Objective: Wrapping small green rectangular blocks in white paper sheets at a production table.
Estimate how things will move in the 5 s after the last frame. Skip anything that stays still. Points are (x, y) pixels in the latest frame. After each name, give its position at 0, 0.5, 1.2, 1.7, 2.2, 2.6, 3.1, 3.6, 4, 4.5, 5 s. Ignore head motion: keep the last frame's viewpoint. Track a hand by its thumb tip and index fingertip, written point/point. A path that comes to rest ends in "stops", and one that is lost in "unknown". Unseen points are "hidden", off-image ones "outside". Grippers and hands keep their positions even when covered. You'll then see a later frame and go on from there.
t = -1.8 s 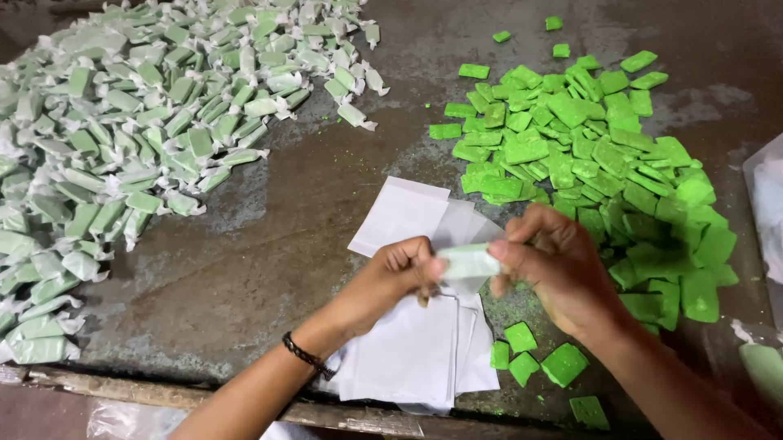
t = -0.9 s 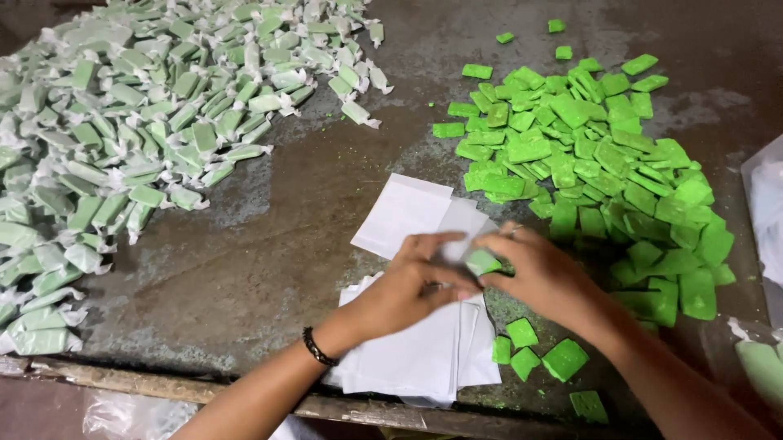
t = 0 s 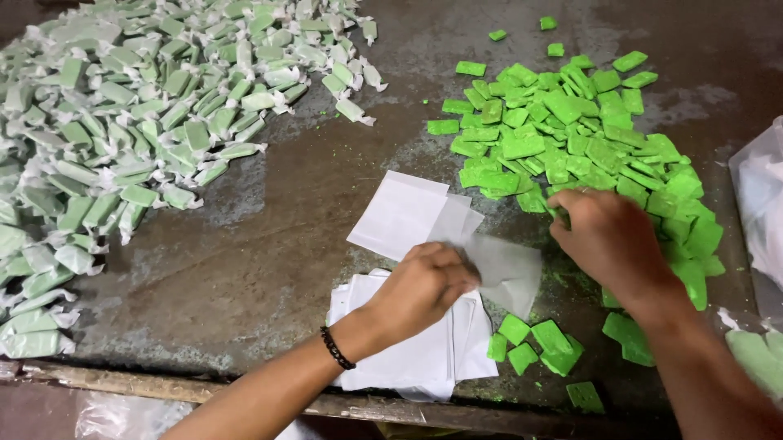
translucent white wrapping sheet: (502, 273) (451, 240) (470, 243) (468, 235) (466, 234) (469, 239) (473, 251) (478, 242) (469, 240) (471, 252) (473, 240)
green rectangular block: hidden (515, 190) (472, 244) (473, 237) (461, 237) (467, 243) (466, 249) (464, 244) (457, 245) (468, 254) (480, 234)
left hand: (472, 289)/(481, 285) (422, 218)/(411, 230) (457, 265)/(448, 205) (439, 231)/(446, 221) (445, 241)/(437, 206) (450, 248)/(447, 204) (446, 255)/(443, 201) (461, 257)/(457, 249) (445, 239)/(426, 234) (464, 272)/(464, 248) (444, 256)/(445, 249)
right hand: (555, 221)/(550, 201) (539, 218)/(525, 195) (483, 251)/(483, 236) (489, 248)/(487, 227) (498, 238)/(514, 234) (493, 235)/(493, 239) (482, 251)/(485, 247) (487, 256)/(486, 245) (464, 266)/(488, 186) (496, 248)/(487, 237) (511, 214)/(516, 211)

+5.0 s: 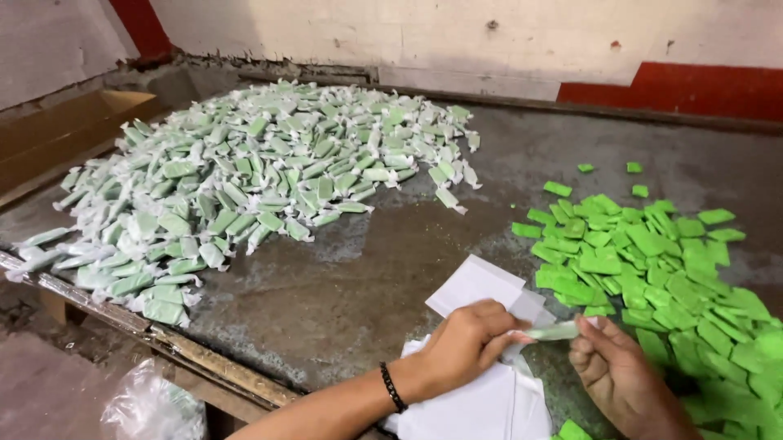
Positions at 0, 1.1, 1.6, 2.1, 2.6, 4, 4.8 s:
translucent white wrapping sheet: (475, 288) (475, 288) (475, 288) (475, 288) (475, 288) (476, 294) (506, 326)
green rectangular block: hidden hidden hidden hidden hidden (608, 312) (504, 317)
left hand: (525, 337)/(523, 333) (369, 416)/(367, 380) (364, 439)/(382, 414) (362, 437)/(377, 416) (365, 439)/(379, 416) (457, 291)/(441, 281) (497, 299)/(497, 296)
right hand: (583, 324)/(589, 323) (592, 298)/(582, 283) (614, 313)/(617, 285) (614, 301)/(614, 274) (609, 312)/(602, 286) (617, 326)/(616, 318) (524, 312)/(522, 316)

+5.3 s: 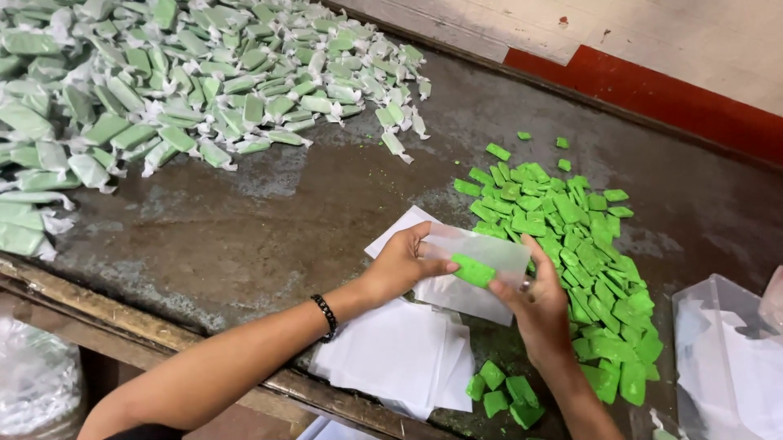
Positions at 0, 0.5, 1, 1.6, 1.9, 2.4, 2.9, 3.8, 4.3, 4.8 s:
translucent white wrapping sheet: (471, 273) (489, 261) (483, 276) (471, 274) (485, 275) (472, 201) hidden hidden hidden hidden
green rectangular block: (472, 270) (488, 264) (470, 280) (476, 276) (485, 275) (471, 201) hidden hidden hidden hidden
small green block fragment: hidden hidden hidden hidden hidden hidden (543, 312) (527, 365) stops
translucent white wrapping sheet: hidden hidden (408, 243) (408, 243) (408, 243) (408, 243) (408, 243) (411, 259) (416, 253) (420, 297)
green rectangular block: hidden hidden hidden hidden hidden hidden hidden hidden (519, 263) (468, 281)
left hand: (458, 267)/(459, 240) (427, 224)/(423, 179) (467, 272)/(453, 270) (464, 279)/(472, 257) (467, 272)/(466, 284) (418, 230)/(443, 221) (387, 233)/(387, 231) (410, 241)/(397, 215) (407, 222)/(400, 218) (456, 285)/(465, 240)
right hand: (492, 284)/(528, 240) (503, 282)/(499, 277) (478, 312)/(508, 238) (502, 283)/(503, 281) (520, 276)/(510, 273) (548, 256)/(515, 256) (537, 321)/(541, 302) (518, 276)/(523, 236) (509, 290)/(521, 262) (473, 297)/(514, 235)

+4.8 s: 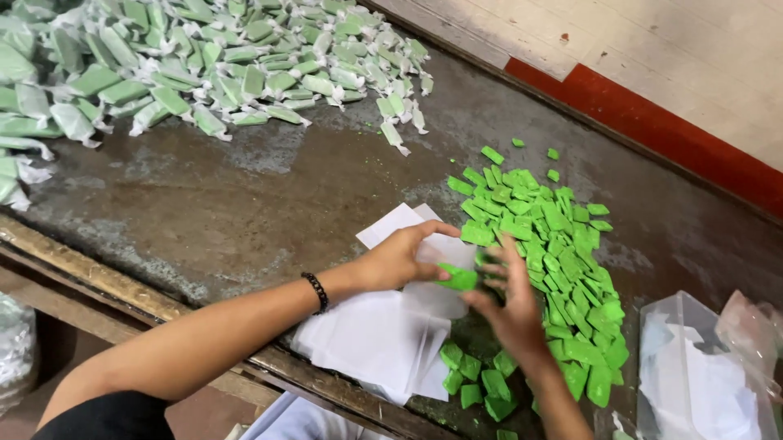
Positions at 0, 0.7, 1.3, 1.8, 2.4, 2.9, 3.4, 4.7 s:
translucent white wrapping sheet: (440, 275) (446, 272) (458, 273) (466, 300) (471, 283) (476, 123) hidden hidden
green rectangular block: (458, 277) (463, 280) (454, 270) (469, 288) (475, 272) (481, 118) hidden hidden
translucent white wrapping sheet: hidden hidden hidden hidden hidden hidden (411, 238) (478, 262)
left hand: (445, 281)/(458, 238) (450, 280)/(468, 238) (456, 259)/(439, 255) (463, 307)/(476, 277) (462, 263)/(442, 286) (439, 185)/(440, 165) (398, 229)/(385, 210) (420, 223)/(399, 215)
right hand: (462, 292)/(505, 238) (478, 290)/(484, 273) (492, 283)/(480, 262) (482, 281)/(476, 275) (504, 274)/(503, 273) (553, 260)/(546, 267) (517, 281)/(511, 272) (509, 282)/(508, 267)

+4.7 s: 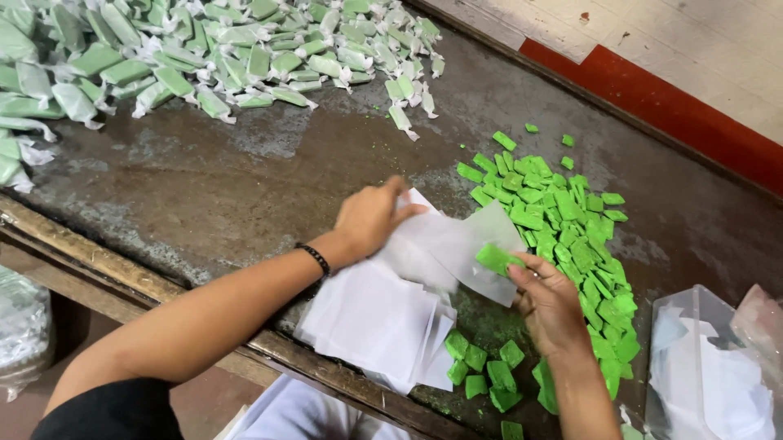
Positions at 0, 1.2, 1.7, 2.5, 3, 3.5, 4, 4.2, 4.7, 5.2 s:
green rectangular block: (498, 259) (479, 264) (477, 262) (464, 265) (476, 269) (488, 268) (490, 287) (487, 258) hidden hidden
translucent white wrapping sheet: (485, 251) (470, 266) (478, 263) (475, 257) (477, 270) (486, 269) (490, 287) (488, 259) hidden hidden
translucent white wrapping sheet: (422, 248) (318, 173) stops
small green block fragment: hidden hidden hidden hidden hidden hidden hidden hidden (479, 310) (475, 330)
left hand: (425, 209)/(404, 200) (466, 258)/(472, 241) (465, 259)/(476, 231) (470, 256)/(450, 254) (469, 289)/(475, 262) (466, 279)/(484, 250) (470, 299)/(461, 294) (438, 236)/(461, 251) (382, 219)/(373, 200) (389, 204)/(388, 187)
right hand: (516, 271)/(516, 256) (490, 270)/(525, 232) (488, 272)/(495, 259) (471, 290)/(514, 225) (502, 269)/(506, 260) (521, 263)/(510, 263) (507, 276)/(513, 274) (500, 267)/(492, 263) (537, 266)/(520, 247) (544, 275)/(532, 230)

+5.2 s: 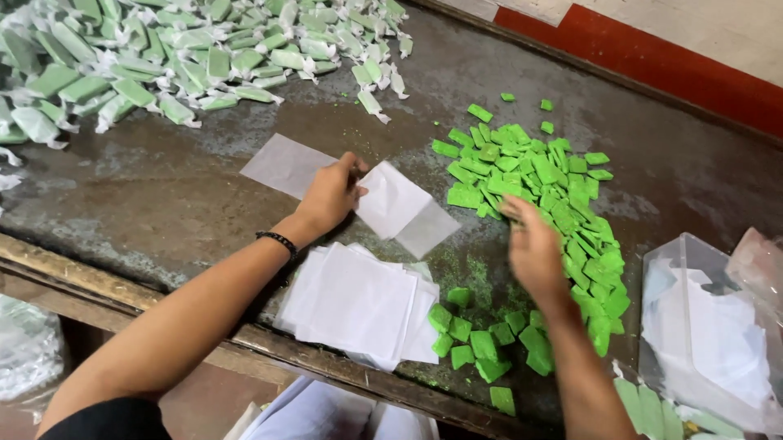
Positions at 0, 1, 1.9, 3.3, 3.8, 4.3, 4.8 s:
translucent white wrapping sheet: (391, 198) (388, 202) (439, 219) (445, 235) (449, 227) (447, 227) (448, 246)
green rectangular block: hidden (448, 204) (439, 232) (440, 233) (451, 227) (436, 232) (448, 247)
left hand: (364, 190)/(361, 172) (360, 193)/(357, 174) (419, 211)/(420, 202) (438, 251)/(440, 189) (394, 211)/(414, 150) (432, 228)/(421, 222) (441, 266)/(443, 240)
right hand: (519, 239)/(502, 196) (492, 237)/(475, 196) (453, 243)/(466, 204) (449, 242)/(450, 237) (463, 239)/(463, 228) (441, 255)/(470, 201) (478, 241)/(472, 235)

